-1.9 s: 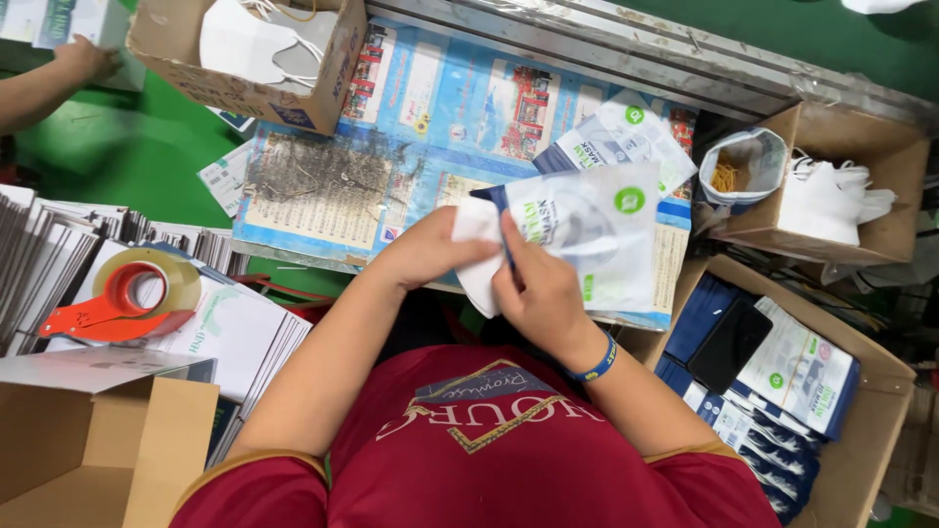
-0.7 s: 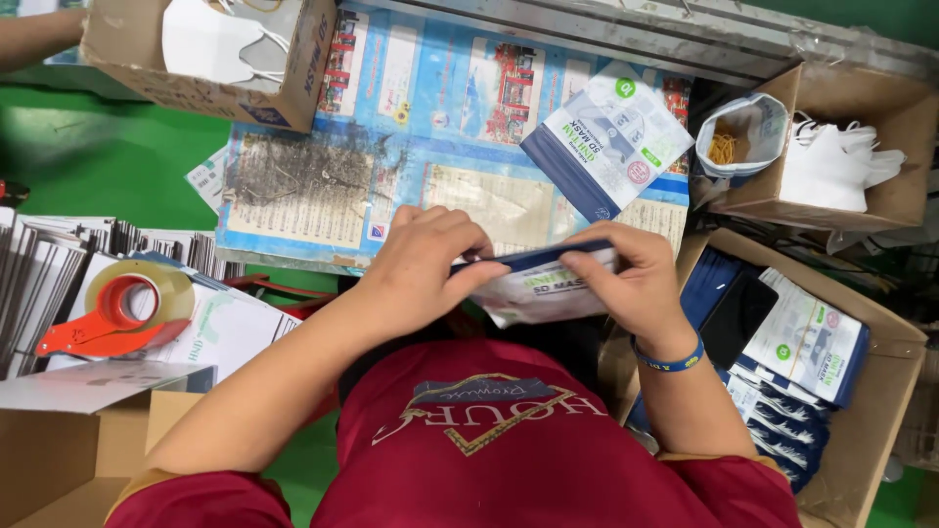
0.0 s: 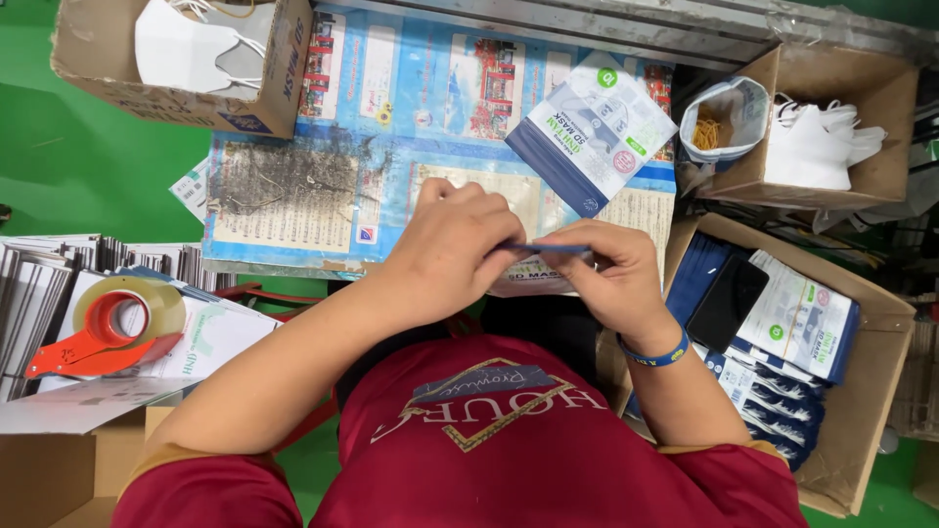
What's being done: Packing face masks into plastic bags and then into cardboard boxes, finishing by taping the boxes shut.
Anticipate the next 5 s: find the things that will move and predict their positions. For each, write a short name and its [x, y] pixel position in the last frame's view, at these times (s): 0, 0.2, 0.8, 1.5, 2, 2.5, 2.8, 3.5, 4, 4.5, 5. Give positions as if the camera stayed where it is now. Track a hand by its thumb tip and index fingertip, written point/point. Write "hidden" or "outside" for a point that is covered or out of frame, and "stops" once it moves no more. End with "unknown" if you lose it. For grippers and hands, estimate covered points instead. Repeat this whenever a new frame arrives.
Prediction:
white and blue mask bag: [537, 267] [533, 265] [479, 252] [398, 195] [353, 87] stops
white and blue mask bag: [591, 135] [591, 135] [591, 135] [591, 135] [591, 135] [591, 135] [591, 135] [591, 135] [580, 89] [576, 92] [565, 98]
stack of white masks: hidden hidden hidden hidden outside outside [493, 179] [533, 211] [489, 252] [521, 251] [519, 251]
left hand: [522, 261]/[514, 238] [508, 257]/[509, 241] [430, 235]/[416, 228] [390, 151]/[381, 137] [410, 3]/outside outside [475, 200]/[472, 119] [495, 243]/[493, 167] [481, 236]/[508, 173] [529, 236]/[531, 213] [529, 237]/[537, 217]
right hand: [552, 258]/[544, 245] [557, 259]/[546, 246] [539, 215]/[538, 205] [483, 176]/[485, 154] outside outside [505, 191]/[500, 150] [516, 238]/[524, 204] [539, 171]/[545, 166] [570, 151]/[571, 126] [555, 171]/[558, 145]

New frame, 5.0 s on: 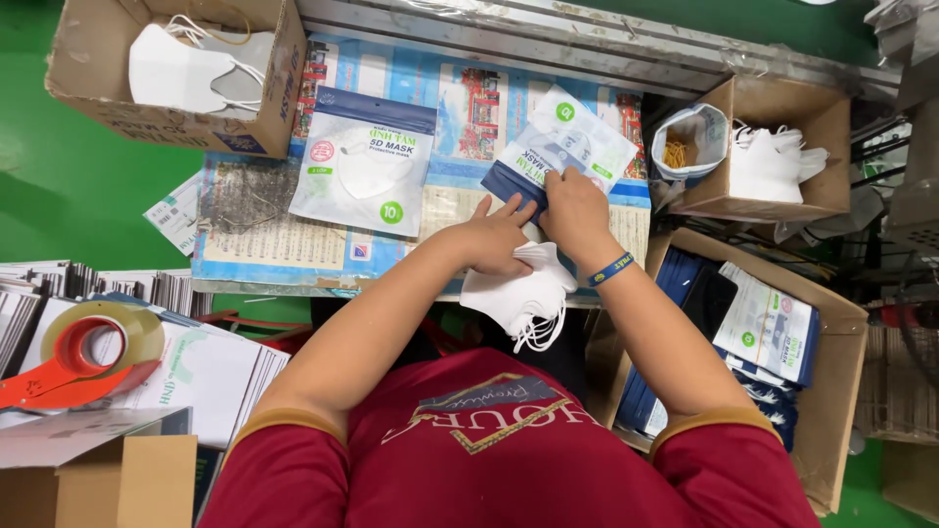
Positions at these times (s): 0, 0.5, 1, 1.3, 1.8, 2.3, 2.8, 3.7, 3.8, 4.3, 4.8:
white and blue mask bag: [560, 154] [596, 159] [555, 214] [529, 208] [526, 365] [518, 322] [348, 120] stops
stack of white masks: [518, 290] [530, 267] [477, 240] [455, 206] hidden hidden hidden hidden hidden hidden hidden
stack of white masks: hidden hidden hidden hidden hidden hidden hidden outside outside [524, 165] [534, 224]
left hand: [528, 277]/[534, 256] [511, 263]/[513, 252] [493, 223]/[492, 218] [481, 229]/[485, 213] [512, 390]/[504, 376] [503, 299]/[491, 289] [369, 83]/[347, 10] outside outside [498, 199]/[494, 137] [500, 248]/[488, 185]
right hand: [551, 213]/[553, 188] [571, 178]/[554, 171] [495, 230]/[504, 185] [478, 250]/[478, 201] [536, 360]/[532, 343] [537, 286]/[543, 287] [421, 98]/[434, 76] outside outside [530, 195]/[542, 118] [526, 253]/[517, 229]

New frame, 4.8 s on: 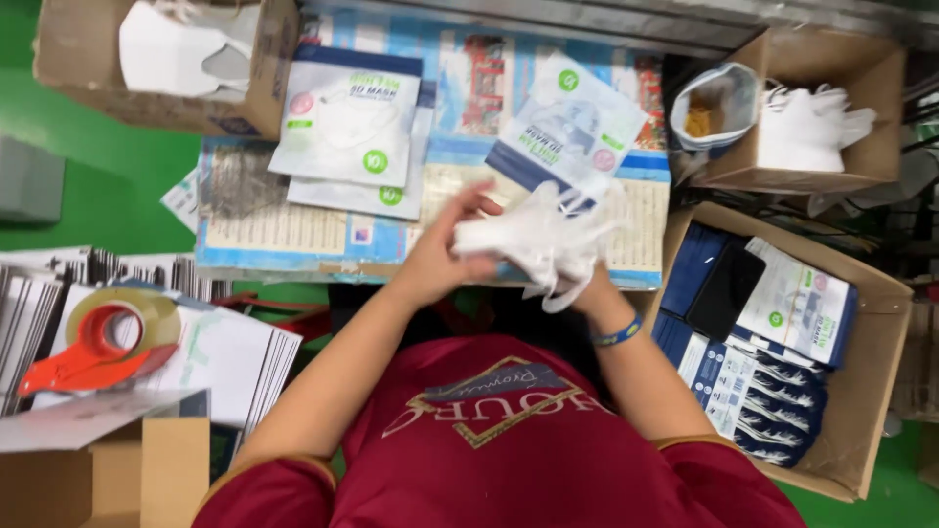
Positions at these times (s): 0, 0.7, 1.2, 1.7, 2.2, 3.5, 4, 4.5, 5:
white and blue mask bag: [568, 132] [571, 137] [566, 119] [545, 179] [446, 298] [457, 332] [388, 137] [328, 86] [328, 86]
bundle of empty mask bags: [792, 304] [792, 304] [792, 304] [792, 304] [792, 304] [792, 304] [792, 304] [792, 304] [714, 194]
stack of white masks: [536, 239] [530, 271] [518, 238] [459, 197] hidden hidden hidden hidden hidden
yellow rubber band: hidden hidden hidden hidden hidden hidden hidden [713, 202] [727, 189]
left hand: [498, 262]/[488, 191] [531, 266]/[539, 192] [500, 245]/[509, 211] [466, 178]/[468, 169] [464, 312]/[471, 303] [430, 331]/[402, 321] [351, 103]/[334, 28] [231, 164]/[198, 134] unknown
right hand: [530, 262]/[521, 236] [563, 172]/[574, 173] [549, 146]/[533, 139] [482, 210]/[481, 162] [423, 377]/[391, 340] [504, 276]/[502, 282] [439, 136]/[455, 97] [705, 235]/[708, 236] [769, 199]/[754, 207]

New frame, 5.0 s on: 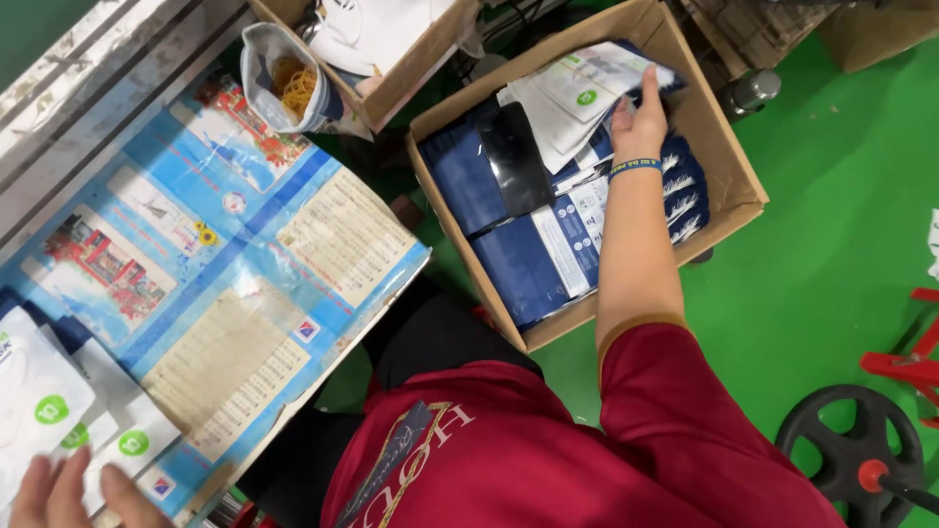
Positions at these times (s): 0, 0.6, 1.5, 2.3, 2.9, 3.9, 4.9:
white and blue mask bag: [125, 425] [125, 425] [125, 425] [125, 425] hidden [109, 454] [53, 484]
white and blue mask bag: [81, 433] [81, 433] [81, 433] [81, 433] hidden [91, 446] [42, 458]
white and blue mask bag: [37, 389] [37, 389] [37, 389] [37, 389] [37, 389] [72, 385] [11, 397]
bundle of empty mask bags: [584, 95] hidden outside [284, 291] stops
stack of white masks: outside outside outside outside outside [193, 500] outside
yellow rubber band: [590, 85] [488, 310] [244, 441] [36, 444] outside stops
right hand: [637, 69]/[631, 82] [527, 356]/[509, 286] [284, 440]/[279, 418] [177, 86]/[167, 45] [156, 37]/[170, 19] [319, 399]/[304, 372] [424, 314]/[398, 303]

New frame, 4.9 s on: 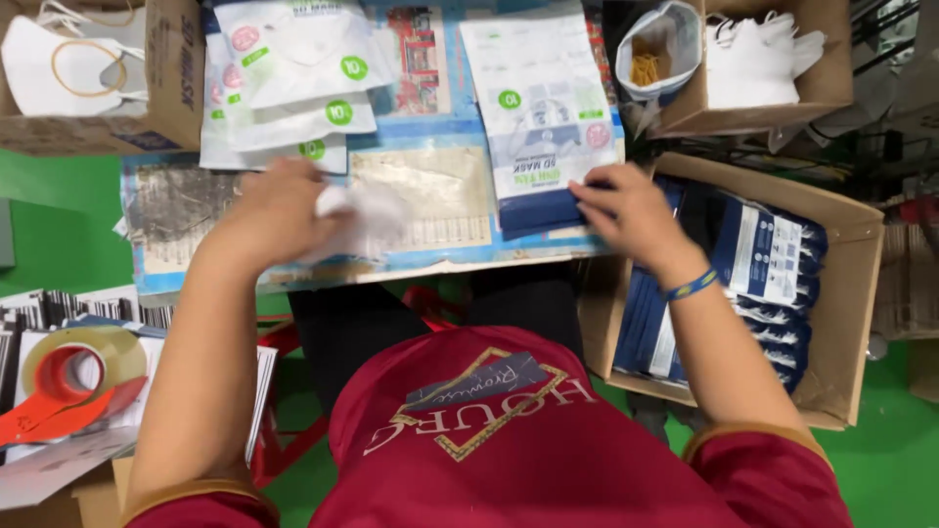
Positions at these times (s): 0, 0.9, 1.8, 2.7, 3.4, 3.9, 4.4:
white and blue mask bag: [552, 158] [567, 146] [583, 164] [545, 196] [520, 320] [506, 267] [399, 100]
stack of white masks: [357, 220] [573, 295] [554, 287] [465, 219] hidden hidden hidden
left hand: [381, 243]/[376, 207] [550, 297]/[553, 284] [535, 284]/[548, 267] [483, 221]/[491, 212] [536, 344]/[541, 334] [490, 266]/[472, 221] [324, 46]/[302, 38]
right hand: [584, 207]/[573, 187] [562, 202]/[566, 198] [578, 174]/[559, 161] [494, 251]/[490, 198] [507, 338]/[481, 260] [521, 248]/[511, 230] [442, 9]/[459, 47]

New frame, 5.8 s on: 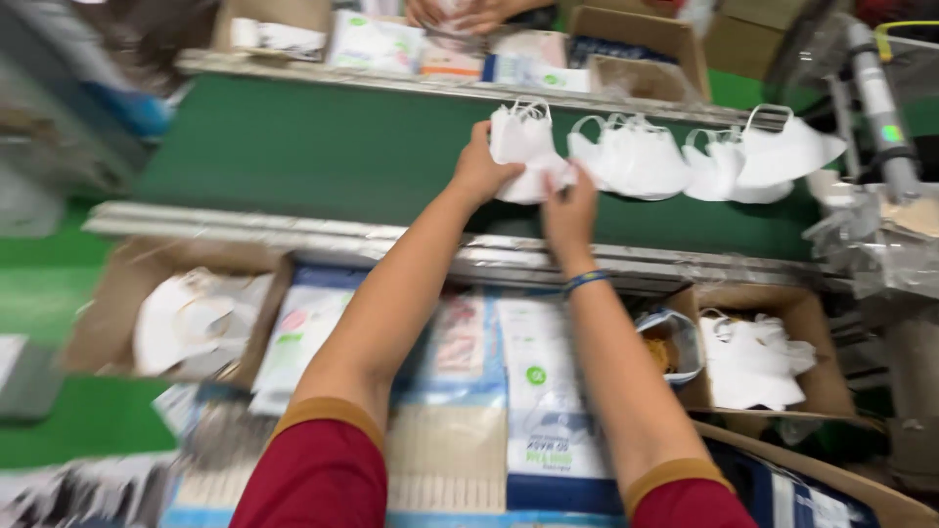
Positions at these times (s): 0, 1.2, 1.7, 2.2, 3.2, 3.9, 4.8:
white and blue mask bag: hidden outside outside [562, 505] outside outside outside
stack of white masks: [525, 154] outside outside outside outside [398, 518] outside
left hand: [522, 172]/[490, 128] outside/[383, 523] outside outside outside/[417, 518] [405, 515]/[408, 480] outside
right hand: [549, 181]/[568, 164] outside/[417, 525] outside [589, 527]/[588, 515] outside/[504, 510] outside/[408, 507] outside/[438, 512]

